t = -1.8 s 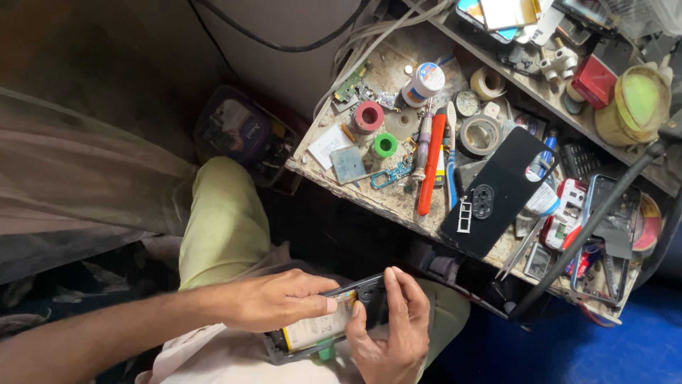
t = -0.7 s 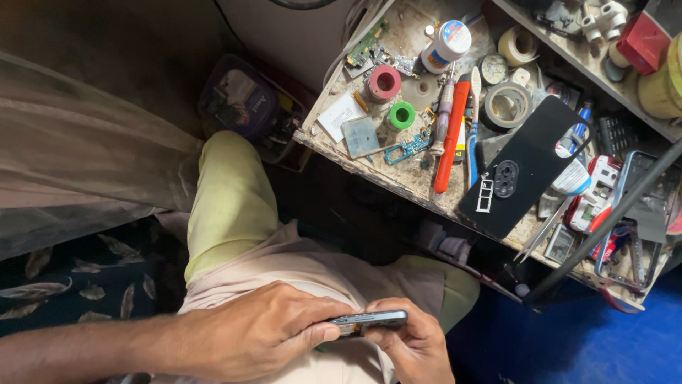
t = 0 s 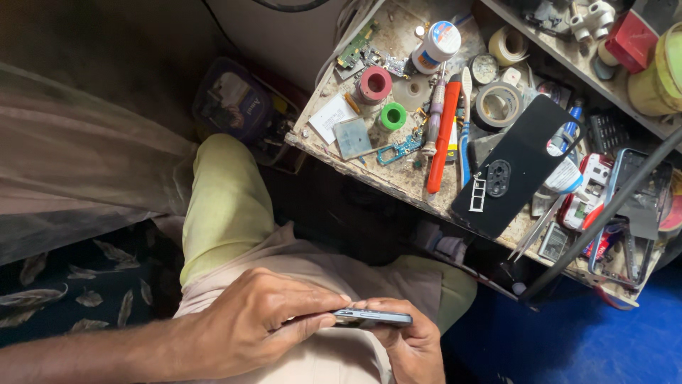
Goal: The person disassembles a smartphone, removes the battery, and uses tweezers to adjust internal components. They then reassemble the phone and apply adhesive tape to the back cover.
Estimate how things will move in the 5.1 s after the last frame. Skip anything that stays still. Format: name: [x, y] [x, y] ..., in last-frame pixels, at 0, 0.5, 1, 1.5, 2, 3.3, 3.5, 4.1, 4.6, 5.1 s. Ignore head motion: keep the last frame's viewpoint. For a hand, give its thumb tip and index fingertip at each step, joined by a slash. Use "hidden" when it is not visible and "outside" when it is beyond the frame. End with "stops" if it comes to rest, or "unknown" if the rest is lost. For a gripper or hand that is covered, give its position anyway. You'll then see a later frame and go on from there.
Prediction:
smartphone body with exposed battery: [339, 321] [331, 302] [329, 303] [328, 304] [325, 305] [321, 317] stops
dark phone midframe: [343, 315] [334, 298] [333, 296] [331, 299] [330, 297] [332, 300] [329, 302] [328, 309] [326, 308] [328, 303]
left hand: [327, 326]/[346, 300] [305, 308]/[316, 282] [310, 302]/[317, 285] [309, 308]/[318, 289] [307, 305]/[321, 284] [309, 313]/[315, 286] [309, 317]/[314, 290] [316, 324]/[314, 298] [311, 321]/[313, 299] [307, 310]/[315, 290]
right hand: [381, 326]/[371, 309] [382, 322]/[367, 304] [378, 311]/[366, 296] [371, 315]/[366, 302] [362, 315]/[362, 300] [342, 320]/[388, 289] [347, 317]/[391, 288] [344, 316]/[395, 289] [341, 319]/[387, 289] [343, 318]/[387, 284]

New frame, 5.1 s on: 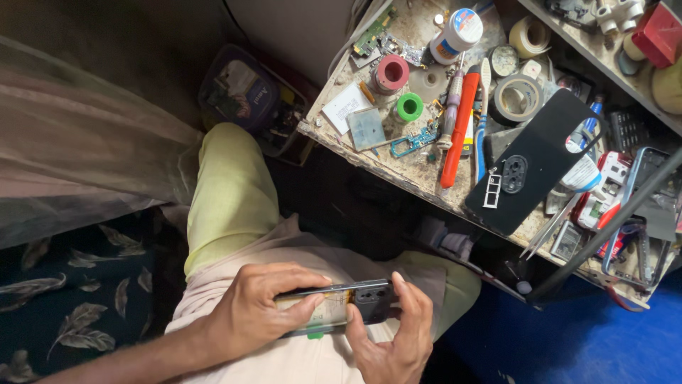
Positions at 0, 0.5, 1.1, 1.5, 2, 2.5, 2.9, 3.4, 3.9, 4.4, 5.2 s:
smartphone body with exposed battery: [328, 309] [325, 316] [326, 320] [328, 323] [332, 331] [333, 326] [332, 322] [323, 318] [328, 327] [332, 335] [331, 339]
dark phone midframe: [336, 293] [335, 297] [334, 303] [336, 310] [336, 323] [338, 316] [339, 312] [335, 297] [335, 311] [337, 328] [338, 331]
left hand: [315, 300]/[324, 280] [319, 300]/[329, 288] [319, 308]/[325, 290] [318, 321]/[325, 305] [323, 332]/[328, 313] [319, 328]/[327, 305] [318, 324]/[323, 301] [317, 300]/[329, 287] [312, 320]/[326, 302] [318, 336]/[326, 322] [323, 339]/[326, 325]
right hand: [350, 310]/[396, 277] [346, 301]/[368, 285] [354, 312]/[363, 293] [347, 317]/[356, 301] [352, 330]/[353, 318] [367, 329]/[373, 312] [365, 325]/[373, 307] [361, 304]/[359, 292] [367, 326]/[354, 313] [364, 343]/[360, 333] [357, 344]/[360, 327]

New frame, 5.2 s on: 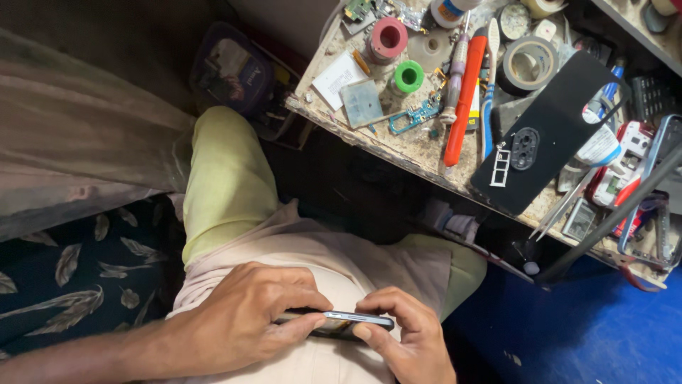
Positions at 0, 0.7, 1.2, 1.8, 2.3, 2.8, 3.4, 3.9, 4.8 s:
smartphone body with exposed battery: [330, 324] [333, 324] [333, 318] [334, 316] [336, 316] [336, 317] [324, 304] [346, 268] [363, 120]
dark phone midframe: [337, 316] [340, 315] [336, 308] [340, 307] [340, 308] [340, 310] [339, 281] [357, 256] [375, 94]
left hand: [319, 325]/[323, 310] [323, 328]/[328, 311] [321, 324]/[333, 293] [317, 324]/[327, 303] [308, 327]/[324, 303] [320, 328]/[321, 308] [327, 291]/[338, 270] [334, 271]/[345, 243] [347, 104]/[343, 66]
right hand: [358, 327]/[361, 310] [360, 336]/[359, 316] [355, 321]/[349, 306] [352, 317]/[354, 308] [349, 314]/[358, 314] [343, 312]/[357, 310] [359, 290]/[364, 277] [378, 272]/[394, 238] [410, 111]/[474, 57]

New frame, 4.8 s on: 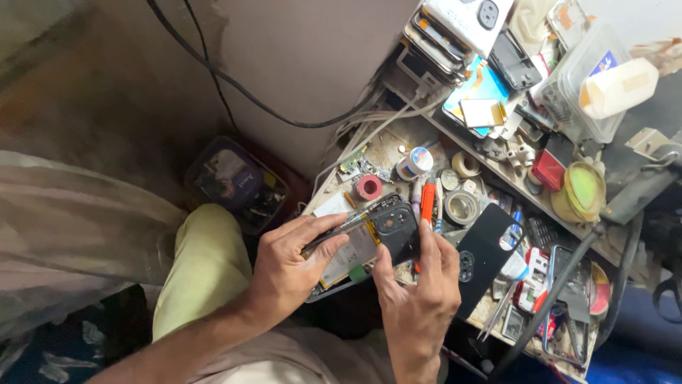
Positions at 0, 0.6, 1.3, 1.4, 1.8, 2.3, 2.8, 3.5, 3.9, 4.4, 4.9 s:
smartphone body with exposed battery: [352, 251] [351, 252] [366, 242] [370, 241] [391, 219] [393, 219] [398, 217] [397, 221] [397, 221] [393, 218] [388, 213]
dark phone midframe: [362, 237] [363, 237] [390, 222] [394, 220] [409, 206] [411, 202] [414, 199] [409, 200] [406, 201] [527, 241] [413, 248]
left hand: [343, 241]/[342, 217] [347, 240]/[347, 201] [361, 223]/[367, 171] [363, 219]/[370, 163] [389, 200]/[383, 147] [384, 214]/[376, 138] [386, 206]/[377, 150] [366, 242]/[351, 162] [371, 235]/[348, 167] [360, 227]/[369, 188] [353, 234]/[367, 207]
right hand: [385, 248]/[425, 221] [385, 251]/[423, 231] [410, 229]/[447, 218] [411, 229]/[450, 220] [428, 212]/[463, 203] [432, 210]/[466, 202] [438, 206]/[471, 198] [431, 207]/[464, 200] [432, 208]/[463, 199] [542, 237]/[568, 230] [451, 233]/[482, 213]

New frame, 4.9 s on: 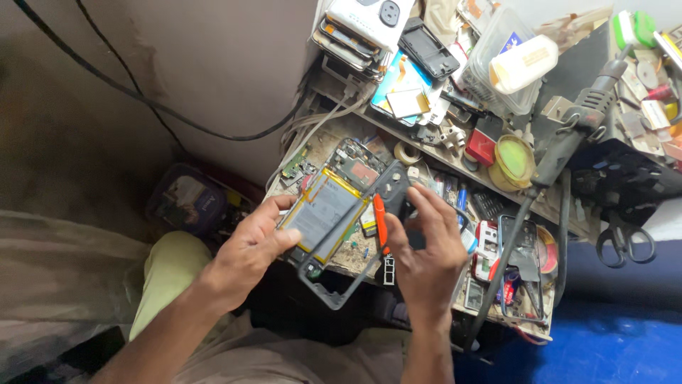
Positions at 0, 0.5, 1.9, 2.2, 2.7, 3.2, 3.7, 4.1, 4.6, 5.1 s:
smartphone body with exposed battery: [328, 206] [317, 228] [284, 231] [285, 233] [285, 234] [306, 314] [300, 316] [302, 352] [296, 375] [295, 378]
dark phone midframe: [357, 235] [321, 228] [291, 230] [291, 231] [292, 233] [312, 312] [306, 312] [307, 348] [300, 363] [299, 366]
black phone back cover: [424, 230] [424, 230] [433, 231] [439, 219] [444, 210] [434, 213] stops
white SIM tray: [389, 270] hidden [391, 261] [396, 247] [397, 237] [391, 236] stops
oval black camera lens cover: hidden hidden [408, 249] [413, 235] [415, 225] [408, 224] stops
left hand: [297, 230]/[310, 204] [270, 235]/[304, 213] [250, 241]/[270, 212] [251, 242]/[269, 211] [254, 245]/[273, 214] [266, 320]/[300, 286] [275, 325]/[301, 293] [285, 356]/[311, 327] outside/[291, 345] outside/[293, 358]
right hand: [389, 215]/[413, 191] [359, 213]/[388, 176] [393, 283]/[411, 261] [402, 264]/[419, 244] [406, 254]/[426, 235] [367, 292]/[372, 259] [349, 281]/[357, 266] [346, 317]/[355, 297] [312, 349]/[342, 313] [316, 357]/[342, 320]

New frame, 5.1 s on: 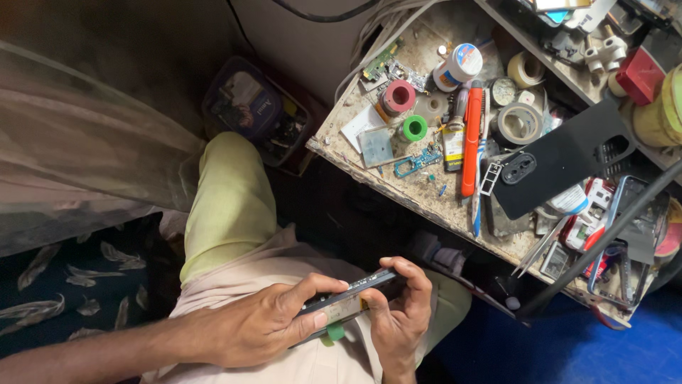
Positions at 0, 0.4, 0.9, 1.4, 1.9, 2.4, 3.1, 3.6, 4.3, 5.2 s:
left hand: [324, 321]/[340, 288] [325, 318]/[343, 288] [320, 318]/[341, 288] [318, 319]/[338, 285] [330, 300]/[346, 298] [328, 295]/[337, 300] [320, 302]/[331, 296] [326, 314]/[335, 292] stops
right hand: [363, 294]/[397, 263] [363, 297]/[398, 269] [361, 297]/[406, 265] [357, 292]/[399, 255] [358, 303]/[397, 263] [352, 301]/[396, 262] [351, 292]/[391, 256] [353, 296]/[392, 264] [348, 291]/[391, 259] [344, 294]/[356, 281]

